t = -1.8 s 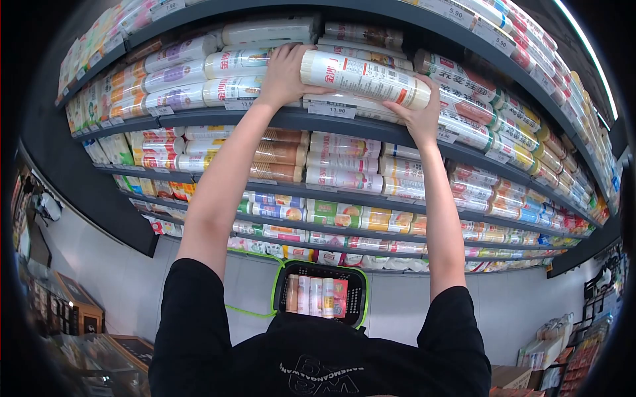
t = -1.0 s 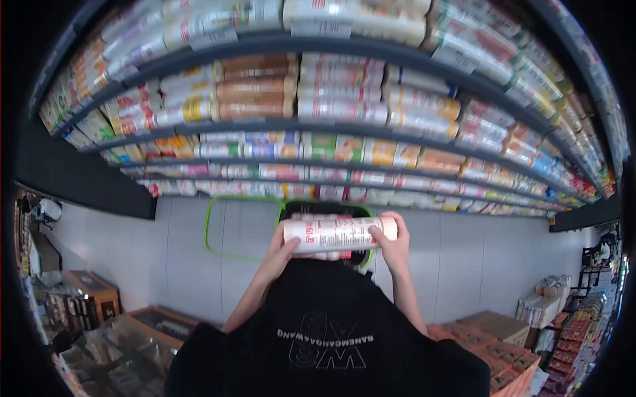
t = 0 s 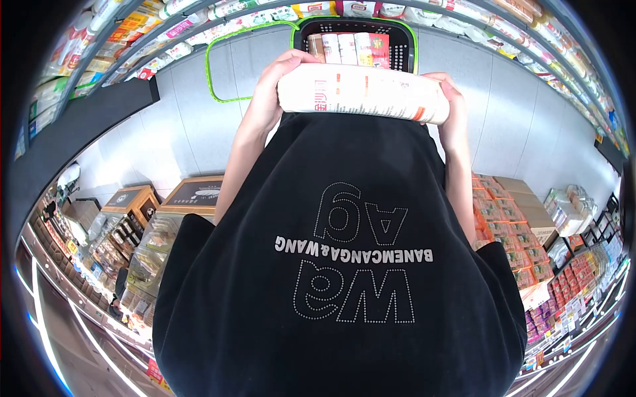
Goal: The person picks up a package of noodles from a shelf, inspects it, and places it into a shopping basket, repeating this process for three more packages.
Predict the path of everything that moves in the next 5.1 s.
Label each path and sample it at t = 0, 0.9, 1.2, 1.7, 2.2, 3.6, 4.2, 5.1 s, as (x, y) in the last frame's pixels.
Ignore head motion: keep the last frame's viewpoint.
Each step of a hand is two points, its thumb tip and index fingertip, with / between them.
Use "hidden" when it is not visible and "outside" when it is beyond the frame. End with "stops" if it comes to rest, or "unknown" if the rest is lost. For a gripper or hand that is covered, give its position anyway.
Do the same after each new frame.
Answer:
white noodle pack with red lettering: (362, 93) (363, 98) (365, 102) (365, 101) (370, 110) (370, 104) stops
left hand: (293, 59)/(315, 63) (296, 66)/(319, 74) (300, 71)/(321, 77) (303, 72)/(317, 75) (304, 75)/(323, 77) (299, 66)/(316, 69) (301, 77)/(313, 72) (304, 82)/(317, 72)
right hand: (444, 83)/(421, 80) (441, 85)/(418, 86) (441, 89)/(420, 92) (444, 90)/(423, 88) (452, 93)/(429, 91) (442, 113)/(435, 95) (433, 98)/(417, 104) (449, 102)/(432, 95)

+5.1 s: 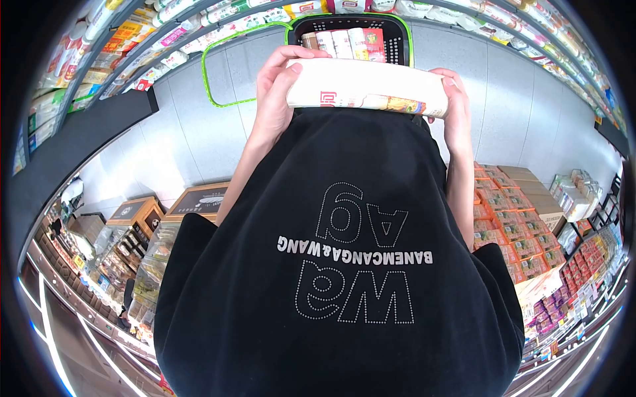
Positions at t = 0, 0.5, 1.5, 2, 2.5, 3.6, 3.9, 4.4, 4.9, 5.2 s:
white noodle pack with red lettering: (366, 86) (363, 87) (360, 89) (362, 86) (363, 87) (362, 92) (363, 95) (369, 104) (384, 92) (391, 71)
left hand: (299, 65)/(312, 56) (293, 73)/(309, 60) (290, 74)/(306, 62) (290, 70)/(308, 59) (292, 70)/(309, 60) (308, 84)/(313, 65) (312, 86)/(316, 67) (322, 78)/(329, 73) (343, 51)/(350, 56) (351, 26)/(357, 32)
right hand: (448, 79)/(430, 75) (446, 80)/(429, 75) (443, 80)/(427, 75) (445, 78)/(428, 74) (445, 79)/(428, 74) (445, 84)/(428, 79) (444, 87)/(427, 82) (430, 101)/(423, 102) (416, 121)/(421, 98) (428, 119)/(421, 88)

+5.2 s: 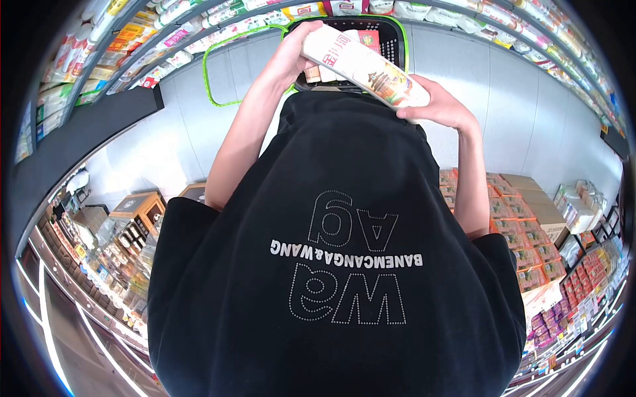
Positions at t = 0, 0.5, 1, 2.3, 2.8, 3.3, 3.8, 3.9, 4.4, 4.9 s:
white noodle pack with red lettering: (366, 67) (352, 61) (386, 58) (371, 58) (370, 49) stops
left hand: (318, 24)/(328, 30) (291, 41)/(296, 45) (261, 111)/(267, 113) (274, 155)/(277, 159) (263, 143)/(267, 145) (264, 127)/(267, 124) (252, 57)/(257, 58) (224, 26)/(229, 26) unknown
right hand: (400, 114)/(396, 83) (376, 95)/(372, 83) (381, 72)/(385, 76) (369, 76)/(380, 74) (374, 56)/(374, 59) (410, 134)/(416, 130) (423, 50)/(421, 52) (431, 5)/(431, 5) unknown

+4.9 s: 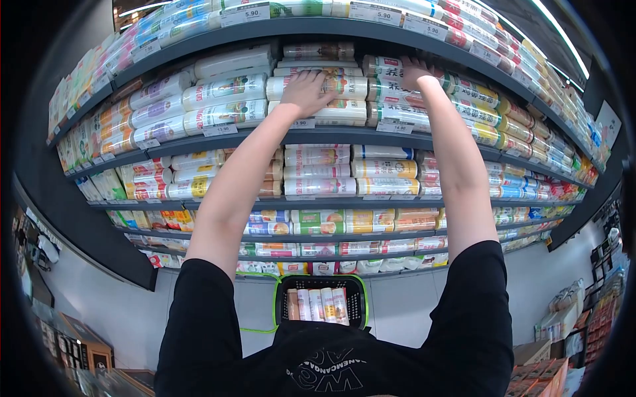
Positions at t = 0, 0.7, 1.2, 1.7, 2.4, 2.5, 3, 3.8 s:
green-trimmed buckwheat noodle pack: (405, 69) (411, 74) (415, 79) (410, 94) (342, 303) (342, 301) (334, 302) (338, 314)
left hand: (336, 93)/(322, 73) (399, 87)/(369, 50) (403, 84)/(378, 57) (394, 99)/(371, 76) (296, 287)/(307, 292) (295, 286)/(306, 289) (294, 284)/(300, 284) (300, 295)/(308, 300)
right hand: (406, 79)/(402, 55) (414, 85)/(416, 63) (445, 94)/(455, 80) (454, 110)/(453, 99) (382, 285)/(373, 280) (386, 280)/(373, 280) (383, 290)/(372, 290) (381, 300)/(373, 298)

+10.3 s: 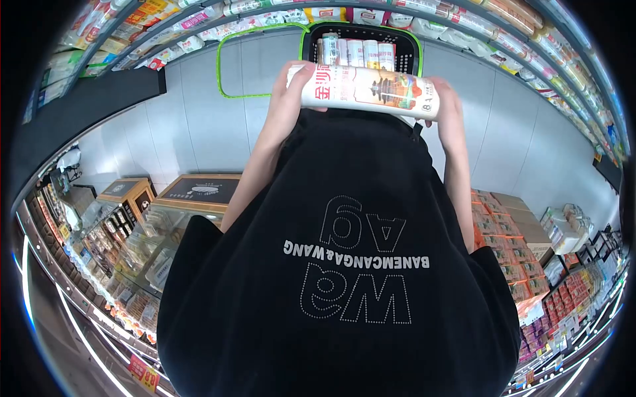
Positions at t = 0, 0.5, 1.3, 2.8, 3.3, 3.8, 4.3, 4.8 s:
white noodle pack with red lettering: (364, 90) (361, 92) (358, 98) (366, 90) (366, 86) (353, 83) (350, 63) (347, 60)
left hand: (307, 64)/(316, 67) (305, 73)/(309, 59) (295, 73)/(302, 58) (306, 59)/(312, 54) (308, 54)/(317, 51) (329, 53)/(328, 59) (357, 46)/(351, 39) (352, 50)/(350, 38)
right hand: (438, 80)/(418, 85) (442, 82)/(419, 85) (442, 90)/(415, 93) (434, 81)/(410, 89) (426, 80)/(412, 88) (369, 98)/(376, 96) (347, 90)/(357, 88) (340, 82)/(354, 80)

